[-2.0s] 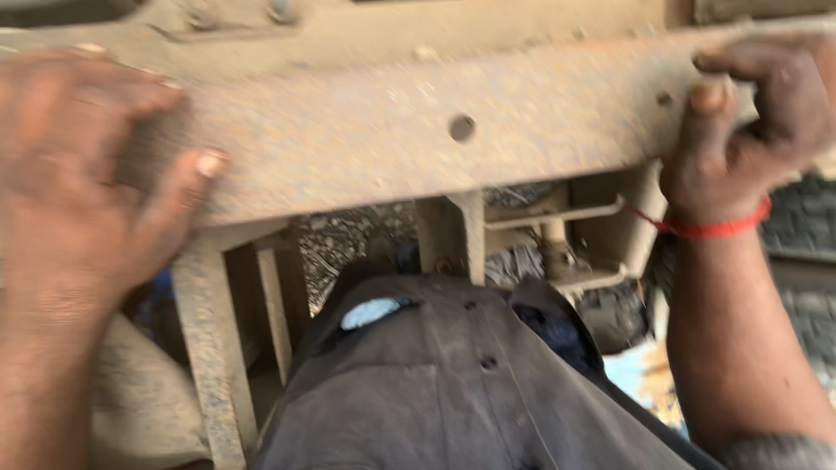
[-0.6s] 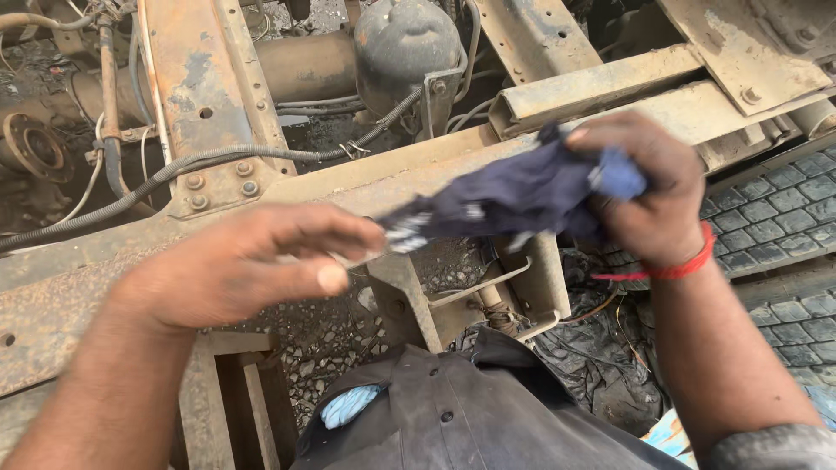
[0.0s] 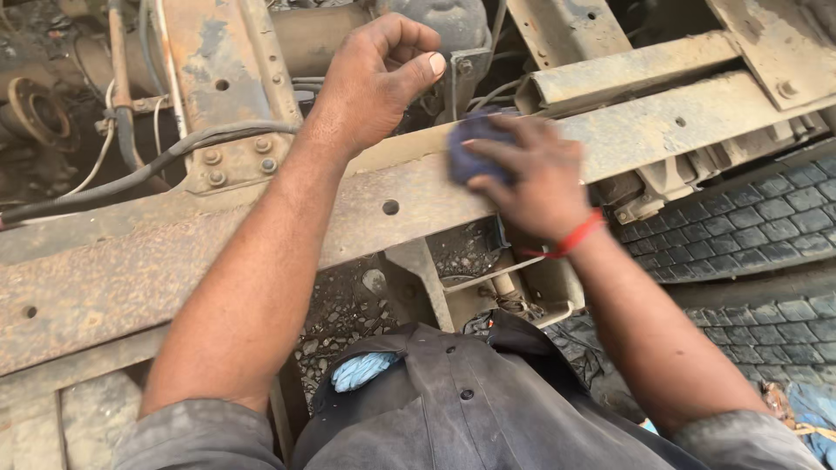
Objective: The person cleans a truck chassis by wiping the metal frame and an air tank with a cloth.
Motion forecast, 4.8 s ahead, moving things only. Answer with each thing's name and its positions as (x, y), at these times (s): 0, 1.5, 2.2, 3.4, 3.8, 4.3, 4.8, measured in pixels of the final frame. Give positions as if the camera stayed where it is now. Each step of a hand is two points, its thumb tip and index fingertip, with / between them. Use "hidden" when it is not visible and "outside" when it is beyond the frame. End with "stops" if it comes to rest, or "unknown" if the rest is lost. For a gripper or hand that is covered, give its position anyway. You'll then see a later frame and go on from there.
dark blue cloth: (479, 148) (450, 186) (364, 185) (460, 167) (474, 182) (495, 178) (569, 148)
left hand: (435, 67)/(430, 50) (456, 125)/(449, 113) (368, 25)/(400, 61) (410, 61)/(415, 67) (435, 96)/(436, 93) (456, 128)/(458, 118) (452, 114)/(449, 107)
right hand: (472, 190)/(472, 148) (461, 233)/(454, 207) (363, 253)/(342, 227) (451, 217)/(444, 195) (438, 232)/(439, 203) (459, 217)/(466, 191) (530, 163)/(544, 147)

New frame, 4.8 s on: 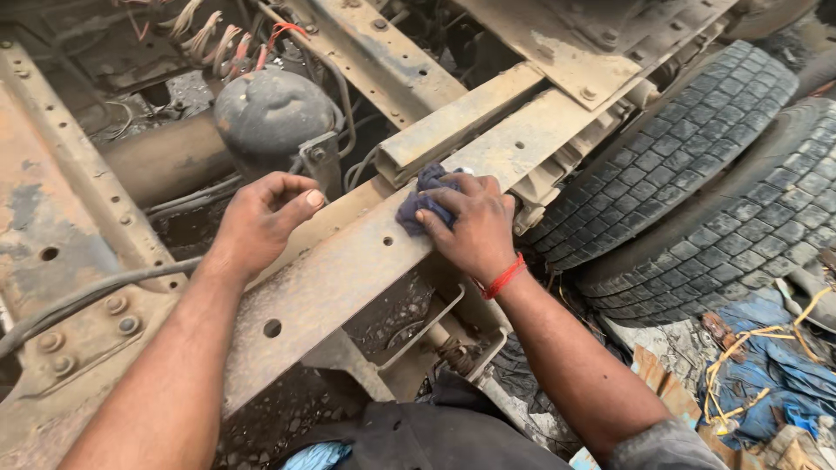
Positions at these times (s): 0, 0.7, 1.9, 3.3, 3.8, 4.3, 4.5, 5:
dark blue cloth: (431, 198) (401, 243) (410, 214) (410, 266) (409, 229) (397, 247) (427, 216) (399, 237)
left hand: (316, 202)/(312, 194) (333, 205)/(323, 197) (336, 238)/(326, 219) (296, 279)/(292, 265) (306, 245)/(299, 231) (312, 211)/(308, 200) (324, 205)/(318, 195) (344, 210)/(337, 201)
right hand: (407, 221)/(414, 201) (394, 277)/(398, 254) (399, 238)/(423, 230) (416, 264)/(419, 269) (404, 251)/(418, 248) (388, 275)/(393, 253) (396, 255)/(405, 238) (381, 268)/(389, 251)

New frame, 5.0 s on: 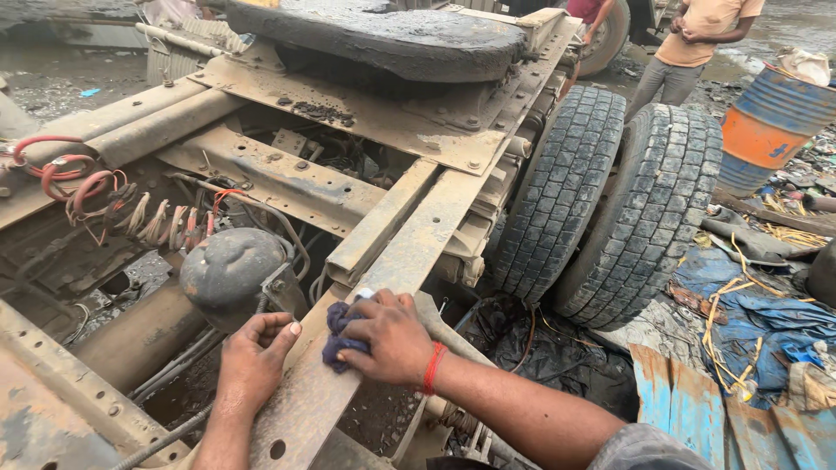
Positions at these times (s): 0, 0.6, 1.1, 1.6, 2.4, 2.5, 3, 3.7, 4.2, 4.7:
dark blue cloth: (347, 332) (329, 355) (362, 325) (354, 344) (354, 329) (316, 392) (340, 320) (327, 368) (257, 407) (335, 326)
left hand: (296, 325)/(288, 320) (288, 324)/(280, 321) (287, 327)/(278, 323) (292, 328)/(283, 323) (288, 330)/(280, 324) (288, 329)/(280, 324) (294, 330)/(285, 324) (296, 330)/(285, 325) (279, 319)/(329, 311) (260, 318)/(277, 303)
right hand: (338, 366)/(343, 348) (322, 402)/(325, 379) (352, 354)/(355, 335) (354, 368)/(357, 348) (346, 368)/(354, 344) (323, 441)/(322, 410) (330, 352)/(341, 328) (310, 424)/(308, 394) (288, 459)/(267, 450) (363, 344)/(348, 293)

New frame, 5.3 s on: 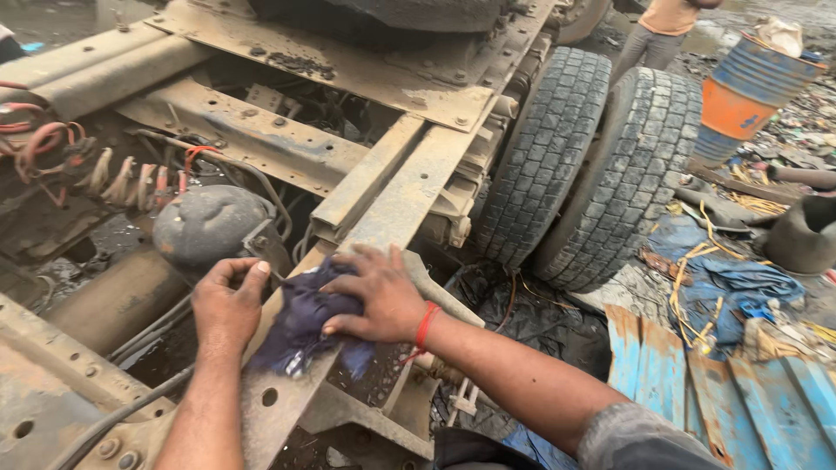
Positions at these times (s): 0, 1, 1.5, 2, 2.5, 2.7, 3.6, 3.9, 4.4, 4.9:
dark blue cloth: (308, 317) (297, 375) (273, 408) (290, 372) (295, 349) (278, 384) (309, 321) (276, 417) (277, 390) (278, 373)
left hand: (263, 265)/(258, 265) (266, 269)/(261, 270) (270, 271)/(264, 271) (273, 274)/(267, 272) (277, 274)/(270, 272) (277, 276)/(270, 273) (279, 275)/(270, 272) (280, 280)/(275, 275) (282, 279)/(274, 277) (287, 280)/(279, 276)
right hand: (322, 347)/(323, 302) (290, 439)/(285, 395) (288, 462)/(281, 412) (301, 404)/(309, 376) (307, 390)/(304, 349) (305, 424)/(287, 384) (308, 336)/(302, 299) (310, 398)/(280, 358) (287, 419)/(288, 370) (291, 431)/(264, 391)

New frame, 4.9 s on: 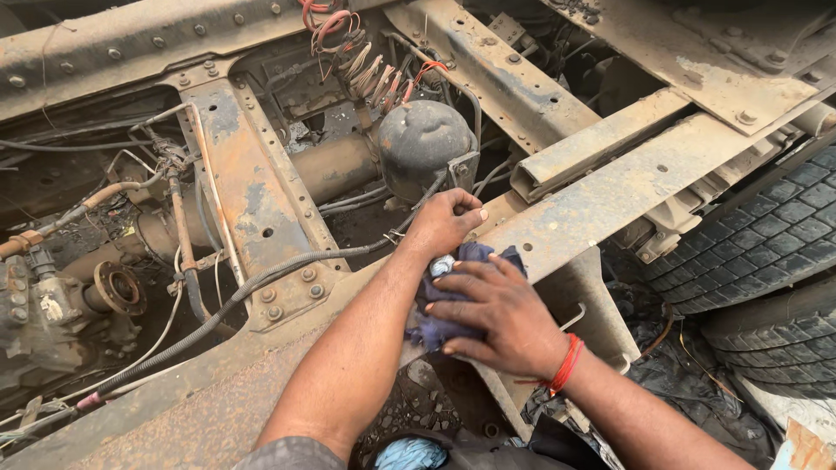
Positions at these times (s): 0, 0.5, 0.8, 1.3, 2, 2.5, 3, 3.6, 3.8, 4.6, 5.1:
dark blue cloth: (457, 294) (456, 310) (529, 231) (490, 252) (545, 211) (534, 226) (447, 300) (446, 305) (541, 218) (522, 237) (524, 225)
right hand: (449, 346)/(441, 301) (455, 351)/(447, 313) (515, 244)/(527, 223) (489, 265)/(496, 242) (527, 223)/(536, 208) (532, 244)/(538, 226) (468, 324)/(459, 294) (463, 334)/(453, 300) (531, 237)/(534, 216) (513, 265)/(509, 244) (528, 246)/(524, 226)

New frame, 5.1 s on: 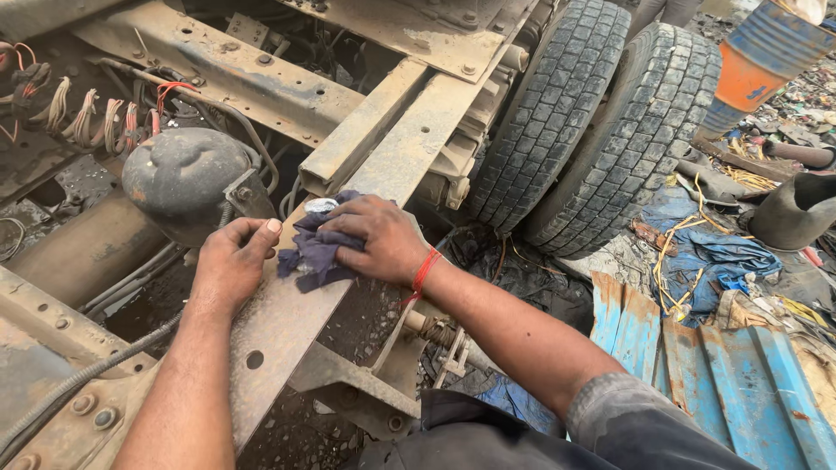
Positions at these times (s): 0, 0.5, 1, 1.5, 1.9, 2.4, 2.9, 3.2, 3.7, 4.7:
dark blue cloth: (320, 242) (298, 304) (272, 354) (273, 368) (314, 260) (315, 243) (313, 265) (278, 330) (304, 267) (300, 258)
right hand: (333, 260)/(321, 243) (326, 309)/(307, 291) (305, 365)/(284, 350) (309, 391)/(280, 376) (325, 288)/(311, 269) (330, 261)/(318, 241) (331, 269)/(317, 253) (303, 352)/(286, 330) (316, 293)/(303, 274) (322, 268)/(309, 250)

